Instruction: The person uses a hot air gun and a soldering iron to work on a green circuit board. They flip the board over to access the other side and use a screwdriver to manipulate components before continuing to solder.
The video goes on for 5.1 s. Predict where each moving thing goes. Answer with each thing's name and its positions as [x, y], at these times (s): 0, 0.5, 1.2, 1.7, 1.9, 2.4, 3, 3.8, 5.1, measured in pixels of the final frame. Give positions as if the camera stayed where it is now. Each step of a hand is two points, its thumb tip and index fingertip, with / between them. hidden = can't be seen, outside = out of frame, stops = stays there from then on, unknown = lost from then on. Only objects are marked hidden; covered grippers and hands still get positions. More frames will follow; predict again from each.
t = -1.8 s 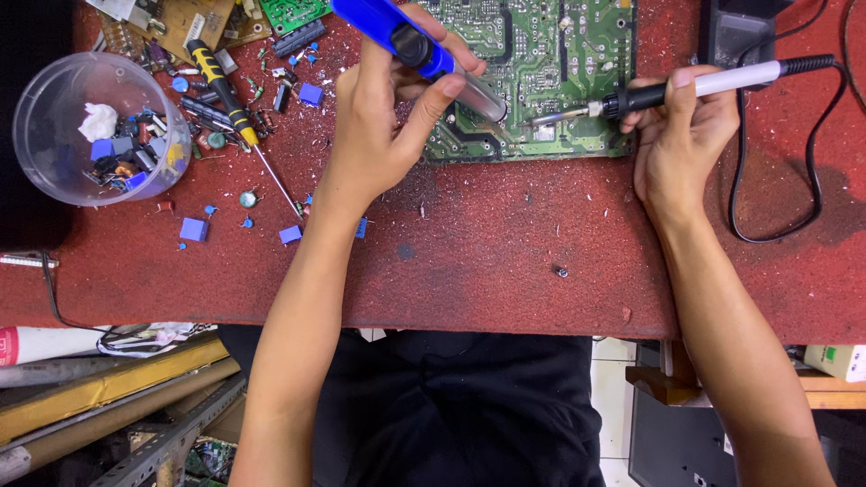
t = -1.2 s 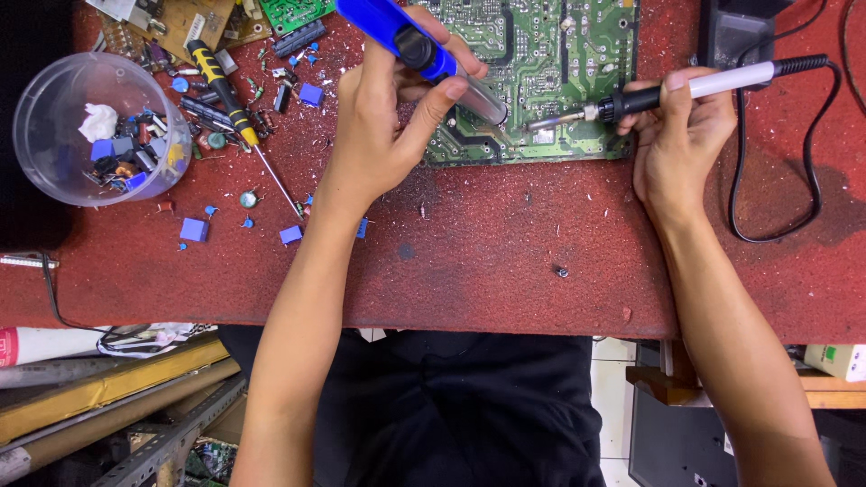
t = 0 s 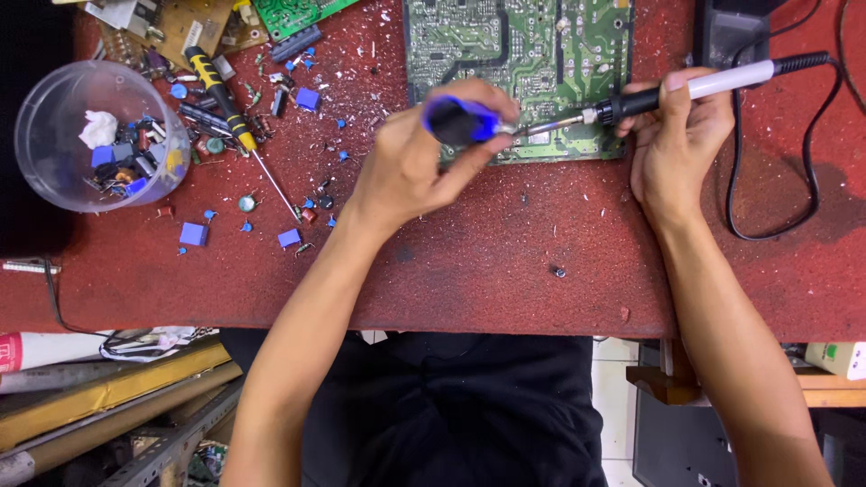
blue desoldering pump: [471, 123] [433, 87] [433, 83] [430, 82] [430, 83] [429, 83] [428, 82] [427, 80] [418, 74]
white and black soldering iron: [659, 97] [662, 94] [658, 96] [662, 117] [661, 120] [660, 123] [659, 90] stops
left hand: [510, 141]/[494, 106] [469, 109]/[452, 70] [469, 108]/[454, 69] [468, 109]/[450, 67] [467, 111]/[450, 69] [467, 110]/[449, 66] [465, 104]/[444, 62] [464, 100]/[449, 65] [457, 97]/[438, 58]
right hand: [675, 76]/[677, 80] [678, 76]/[681, 81] [672, 76]/[675, 80] [682, 96]/[685, 105] [675, 101]/[685, 106] [675, 100]/[686, 107] [678, 69]/[674, 78] stops

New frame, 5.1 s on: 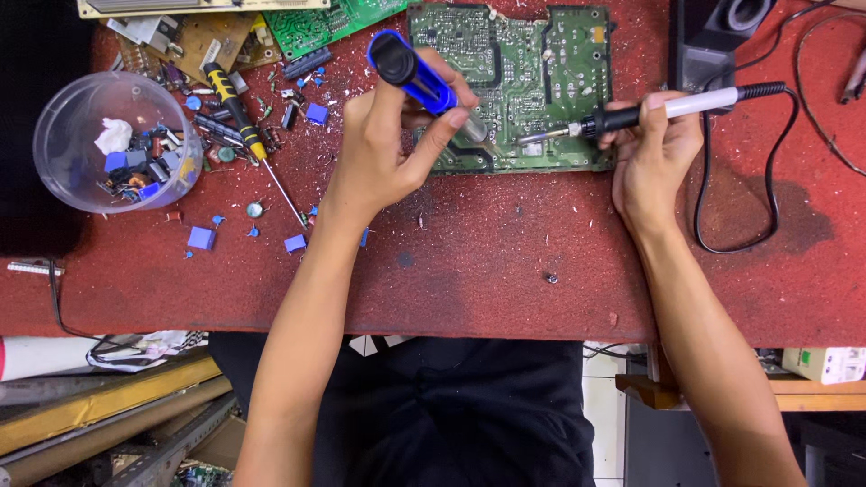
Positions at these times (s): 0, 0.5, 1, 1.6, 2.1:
blue desoldering pump: [429, 89] [434, 93] [433, 92] [347, 67] [331, 83]
left hand: [463, 110]/[448, 76] [468, 112]/[453, 78] [466, 111]/[451, 76] [336, 45]/[322, 38] [240, 46]/[296, 37]

